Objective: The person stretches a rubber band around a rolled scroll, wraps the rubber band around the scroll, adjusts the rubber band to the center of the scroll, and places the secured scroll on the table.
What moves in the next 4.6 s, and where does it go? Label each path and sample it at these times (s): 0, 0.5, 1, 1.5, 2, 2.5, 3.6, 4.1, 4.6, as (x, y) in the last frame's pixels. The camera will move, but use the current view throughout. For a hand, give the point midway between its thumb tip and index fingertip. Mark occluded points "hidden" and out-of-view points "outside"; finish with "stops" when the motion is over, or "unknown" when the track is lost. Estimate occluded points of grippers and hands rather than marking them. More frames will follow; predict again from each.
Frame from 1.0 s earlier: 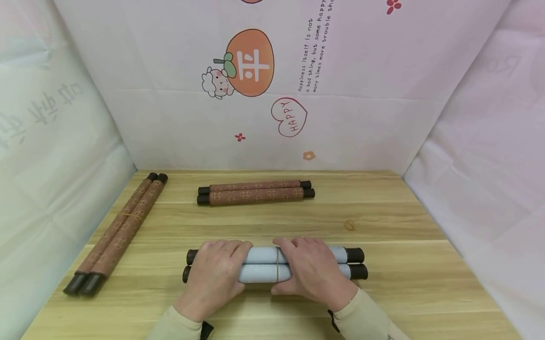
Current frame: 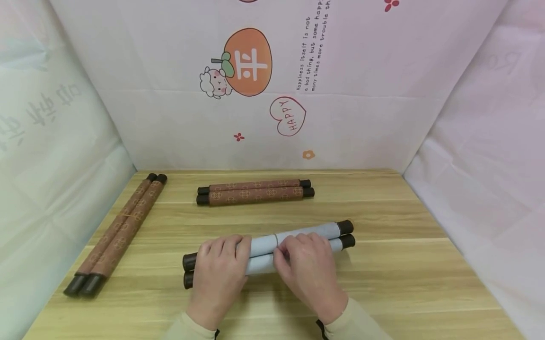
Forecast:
light blue rolled scroll: (269, 253) (270, 247) (269, 244) (270, 242) (271, 237) (271, 241) (272, 242) (263, 237) (215, 211)
left hand: (251, 251) (249, 248) (247, 247) (251, 253) (266, 262) (272, 267) (273, 268) (261, 262) (215, 234)
right hand: (287, 253) (290, 252) (293, 247) (287, 253) (290, 250) (290, 247) (292, 248) (293, 244) (302, 240)

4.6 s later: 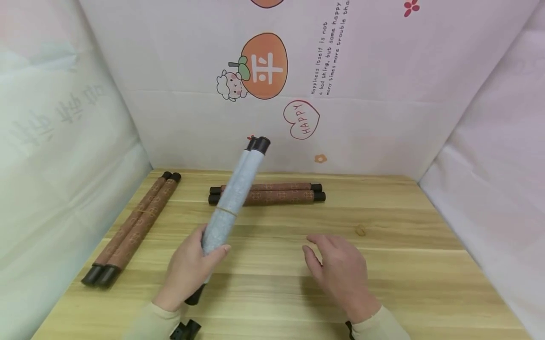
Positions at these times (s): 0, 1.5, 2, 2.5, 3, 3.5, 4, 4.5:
light blue rolled scroll: (227, 211) (164, 219) stops
left hand: (226, 234) (165, 241) (161, 238) (163, 241) (162, 238) (162, 237) (175, 238) (222, 236)
right hand: (313, 244) (319, 244) (319, 245) (320, 249) (321, 250) (322, 251) (330, 247) (352, 234)

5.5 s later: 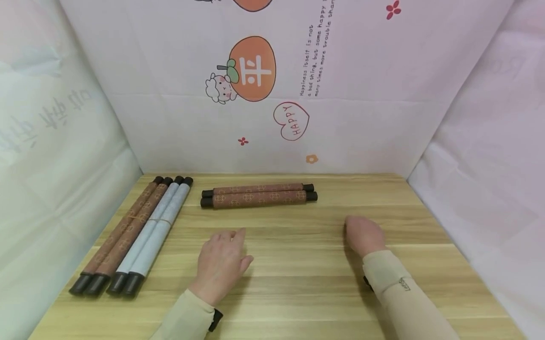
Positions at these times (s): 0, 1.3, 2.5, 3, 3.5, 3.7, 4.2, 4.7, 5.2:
thin yellow rubber band: hidden (278, 236) (278, 239) (278, 237) (280, 238) (276, 234) (268, 230) (271, 243) (283, 230)
left hand: (253, 243) (284, 237) (280, 234) (282, 236) (281, 238) (271, 229) (265, 223) (276, 226) (286, 232)
right hand: (357, 230) (283, 237) (286, 231) (288, 226) (292, 218) (289, 222) (279, 229) (277, 235) (293, 218)

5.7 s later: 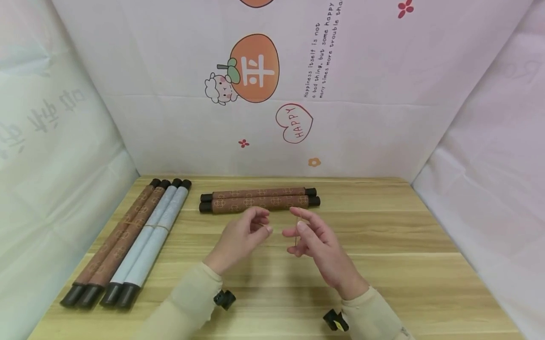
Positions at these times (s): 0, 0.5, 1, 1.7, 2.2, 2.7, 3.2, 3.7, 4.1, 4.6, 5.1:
brown patterned rolled scroll: (260, 199) (260, 199) (260, 199) (261, 199) (261, 200) (261, 205) (262, 210) (262, 212) (258, 211) (255, 219) (253, 226)
thin yellow rubber band: (296, 236) (301, 228) (305, 234) (305, 240) (303, 238) (302, 238) (302, 239) (303, 237) (305, 231) (318, 227) (328, 224)
left hand: (277, 221) (259, 204) (259, 201) (266, 199) (266, 201) (265, 207) (268, 212) (266, 217) (262, 216) (264, 220) (263, 227)
right hand: (300, 217) (304, 216) (306, 223) (304, 230) (303, 232) (302, 233) (301, 233) (303, 231) (304, 227) (320, 220) (333, 214)

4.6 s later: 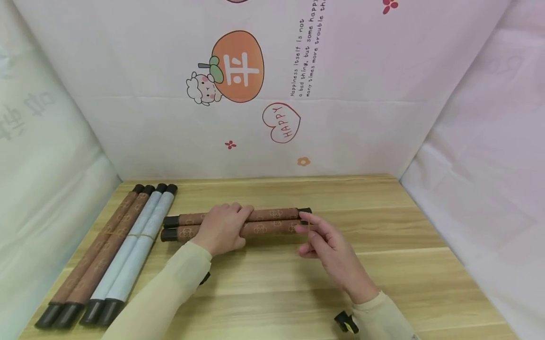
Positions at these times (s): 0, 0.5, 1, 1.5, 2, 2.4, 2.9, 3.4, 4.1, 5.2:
brown patterned rolled scroll: (244, 224) (241, 231) (237, 237) (243, 244) (244, 246) (244, 251) (240, 255) (241, 257) (242, 254) (238, 261)
thin yellow rubber band: (308, 230) (318, 225) (318, 230) (308, 240) (306, 246) (305, 249) (306, 255) (301, 260) (293, 248) (292, 242)
left hand: (254, 223) (252, 230) (247, 237) (253, 245) (258, 248) (276, 253) (296, 256) (289, 259) (281, 246) (286, 245)
right hand: (310, 222) (323, 215) (321, 221) (306, 236) (305, 243) (304, 246) (299, 252) (302, 257) (300, 254) (294, 259)

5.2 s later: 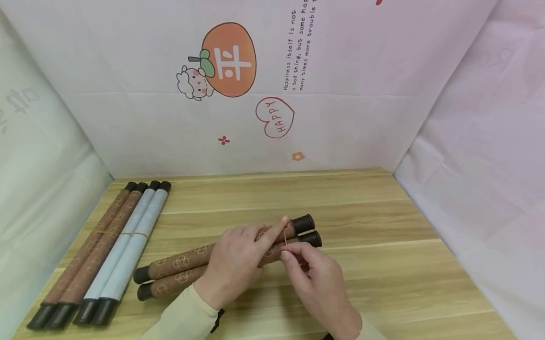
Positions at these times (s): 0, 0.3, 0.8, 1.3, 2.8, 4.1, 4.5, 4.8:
brown patterned rolled scroll: (232, 258) (229, 255) (225, 250) (226, 247) (230, 239) (231, 246) (224, 247) (218, 248)
thin yellow rubber band: (286, 238) (286, 239) (281, 240) (279, 248) (277, 230) (284, 257) (284, 260) (311, 260)
left hand: (281, 241) (275, 239) (269, 231) (267, 228) (268, 229) (267, 245) (275, 243) (278, 244)
right hand: (288, 254) (293, 261) (292, 272) (294, 294) (319, 261) (314, 237) (313, 233) (304, 236)

